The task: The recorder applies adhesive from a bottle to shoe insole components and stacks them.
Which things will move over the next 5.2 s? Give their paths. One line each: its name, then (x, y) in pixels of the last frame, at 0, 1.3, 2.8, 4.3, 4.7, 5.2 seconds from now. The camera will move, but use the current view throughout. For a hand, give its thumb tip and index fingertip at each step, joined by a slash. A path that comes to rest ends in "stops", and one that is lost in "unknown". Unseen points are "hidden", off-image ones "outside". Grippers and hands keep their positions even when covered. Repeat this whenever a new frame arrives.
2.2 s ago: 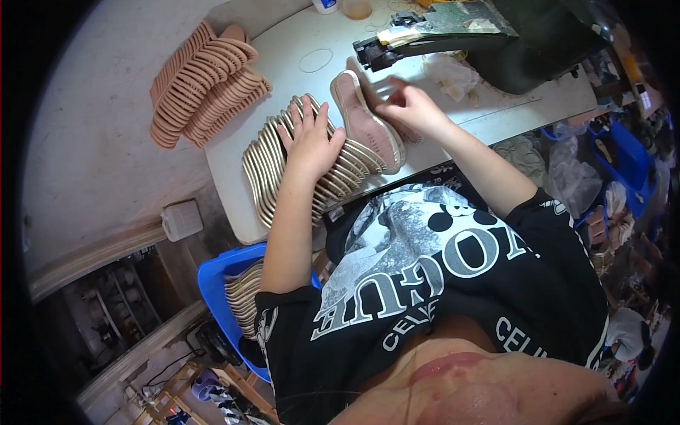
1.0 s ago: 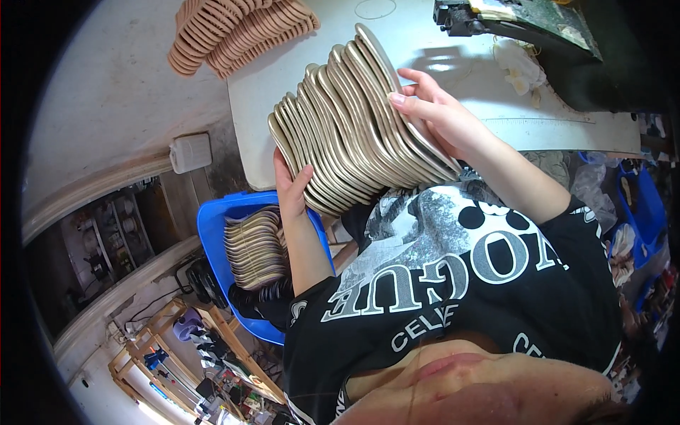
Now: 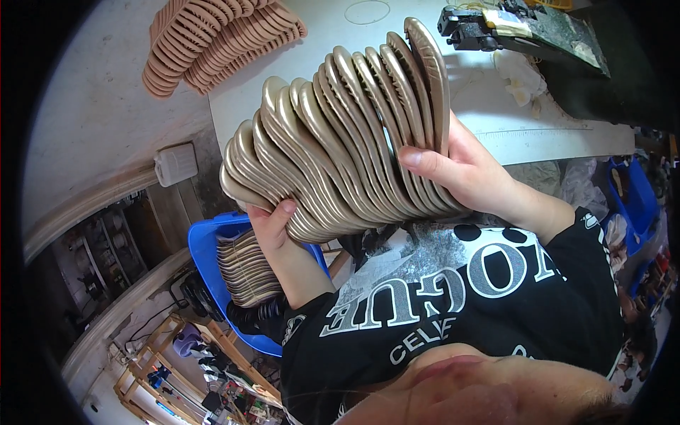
stack of gold insoles: (345, 147) (356, 142) (392, 160) (391, 155) (394, 156) (399, 158)
pale rubber band: hidden hidden hidden (452, 67) (407, 67) (398, 82)
left hand: (291, 204)/(260, 165) (273, 122)/(275, 125) (390, 108)/(365, 77) (400, 62)/(396, 63) (395, 47)/(391, 57) (386, 60)/(379, 61)
right hand: (405, 156)/(390, 108) (399, 115)/(437, 120) (471, 99)/(466, 81) (453, 56)/(441, 54) (404, 73)/(400, 58) (397, 97)/(394, 61)

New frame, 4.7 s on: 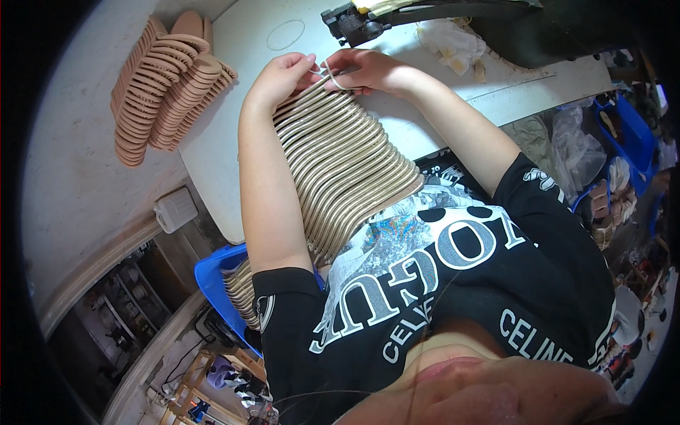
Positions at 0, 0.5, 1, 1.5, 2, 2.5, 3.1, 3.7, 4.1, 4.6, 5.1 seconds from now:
stack of gold insoles: (342, 165) (345, 164) (336, 165) (306, 180) (311, 185) (270, 184) (302, 143) (300, 136) stops
pale rubber band: (331, 76) (327, 94) (310, 111) (314, 162) (323, 177) (272, 177) (295, 129) (293, 117) stops
gold insole with pink underside: hidden hidden hidden hidden hidden hidden hidden hidden (261, 177) (253, 172) (246, 235)
left hand: (317, 61)/(319, 71) (314, 76)/(308, 78) (275, 109)/(287, 106) (250, 159)/(267, 149) unknown
right hand: (328, 84)/(327, 68) (327, 109)/(322, 74) (326, 122)/(314, 78) (370, 174)/(358, 131) (402, 194)/(394, 145) (323, 169)/(320, 115) (344, 98)/(346, 70) (303, 180)/(279, 141) (290, 183)/(274, 138) (297, 211)/(268, 194) (289, 211)/(261, 193)

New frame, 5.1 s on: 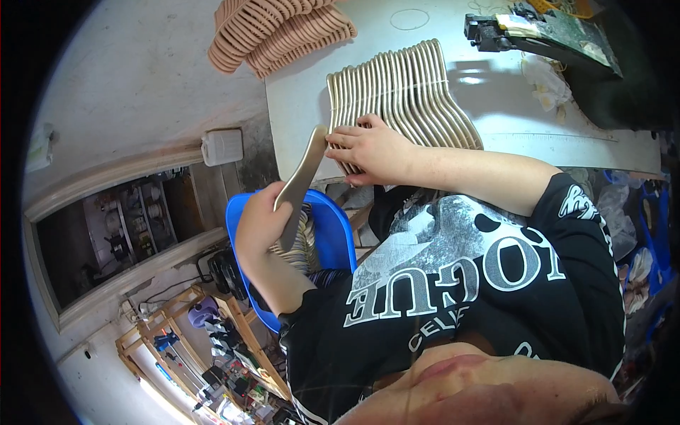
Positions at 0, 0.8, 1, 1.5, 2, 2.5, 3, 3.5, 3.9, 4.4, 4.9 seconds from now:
gold insole with pink underside: (301, 186) (399, 174) (404, 168) (399, 143) (393, 112) (406, 109) (423, 83) (444, 86) (452, 86) (491, 107) (499, 94)
left hand: (284, 205)/(289, 190) (373, 204)/(388, 184) (372, 129)/(404, 115) (414, 136)/(416, 103) (415, 120)/(396, 95) (411, 130)/(400, 79) (434, 99)/(418, 65) (450, 44)/(438, 26) (441, 23)/(442, 20) (481, 49)/(478, 86) (484, 48)/(475, 89)
right hand: (351, 179)/(331, 153) (427, 120)/(419, 86) (437, 140)/(437, 96) (458, 111)/(426, 54) (431, 94)/(422, 81) (425, 90)/(433, 88) (445, 67)/(445, 65) (470, 45)/(471, 48) (472, 65)/(462, 72) (499, 115)/(477, 120) (508, 112)/(487, 123)

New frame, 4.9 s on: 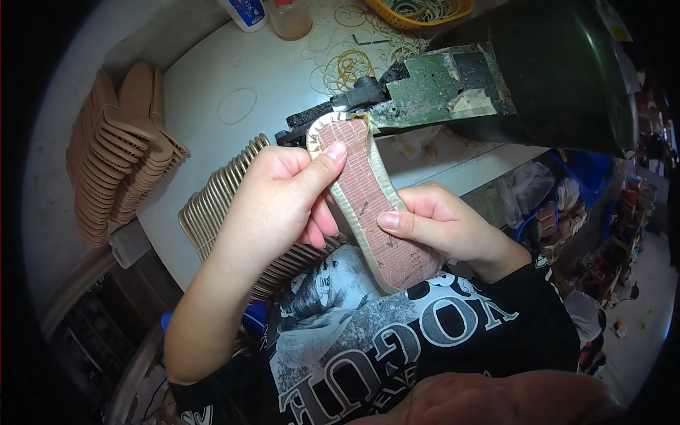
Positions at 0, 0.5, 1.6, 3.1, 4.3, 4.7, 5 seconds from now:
gold insole with pink underside: (368, 197) (367, 196) (265, 285) (248, 272) (210, 280) (228, 263) (225, 250)
left hand: (341, 143)/(340, 200) (334, 132)/(327, 188) (258, 176)/(301, 206) (218, 210)/(243, 210) (217, 289)/(198, 266) (235, 276)/(222, 249) (228, 260)/(228, 240)
right hand: (382, 217)/(362, 228) (378, 203)/(356, 216) (263, 259)/(287, 268) (242, 215)/(265, 239) (233, 219)/(230, 207) (204, 212)/(208, 203) (197, 237)/(202, 230)

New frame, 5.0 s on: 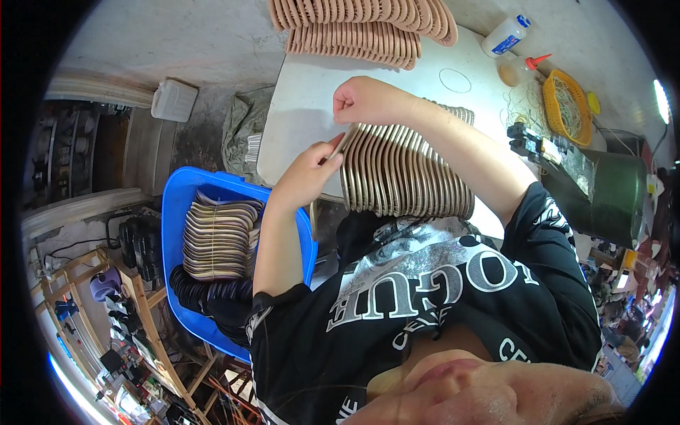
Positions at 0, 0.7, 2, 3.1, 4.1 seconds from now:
gold insole with pink underside: hidden hidden (321, 146) (500, 243) (439, 202)
left hand: (339, 160)/(343, 148) (342, 125)/(341, 115) (312, 164)/(316, 151) (491, 220)/(493, 189) (460, 256)/(482, 201)
right hand: (340, 120)/(345, 119) (372, 165)/(366, 134) (346, 119)/(338, 106) (540, 281)/(508, 168) (527, 230)/(514, 208)

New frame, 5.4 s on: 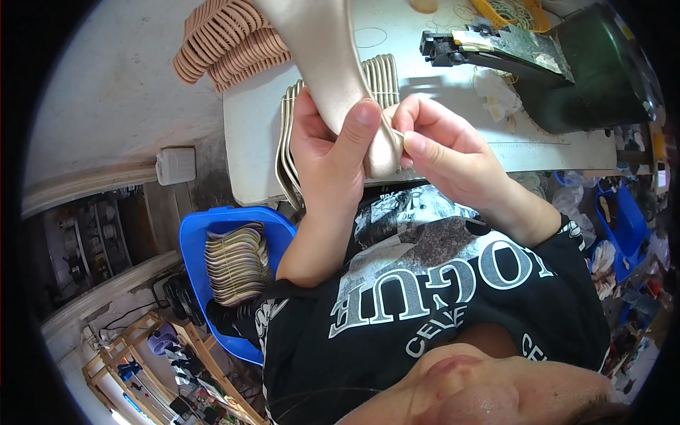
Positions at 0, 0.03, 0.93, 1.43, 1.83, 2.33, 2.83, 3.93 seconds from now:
gold insole with pink underside: (335, 74) (328, 78) (322, 86) (230, 127) (227, 138) (231, 136) (227, 116) (256, 129)
white glue bottle with blue cap: outside outside outside outside outside outside (366, 105) (345, 132)
left hand: (352, 98)/(350, 88) (347, 100)/(344, 90) (302, 98)/(333, 112) (258, 149)/(276, 125) (229, 148)/(246, 136) (216, 142)/(254, 103) (200, 146)/(257, 73) (236, 142)/(292, 93)
right hand: (414, 141)/(401, 135) (412, 140)/(401, 131) (389, 152)/(404, 139) (396, 36)/(399, 6) outside outside (391, 87)/(337, 43) (389, 140)/(340, 107)

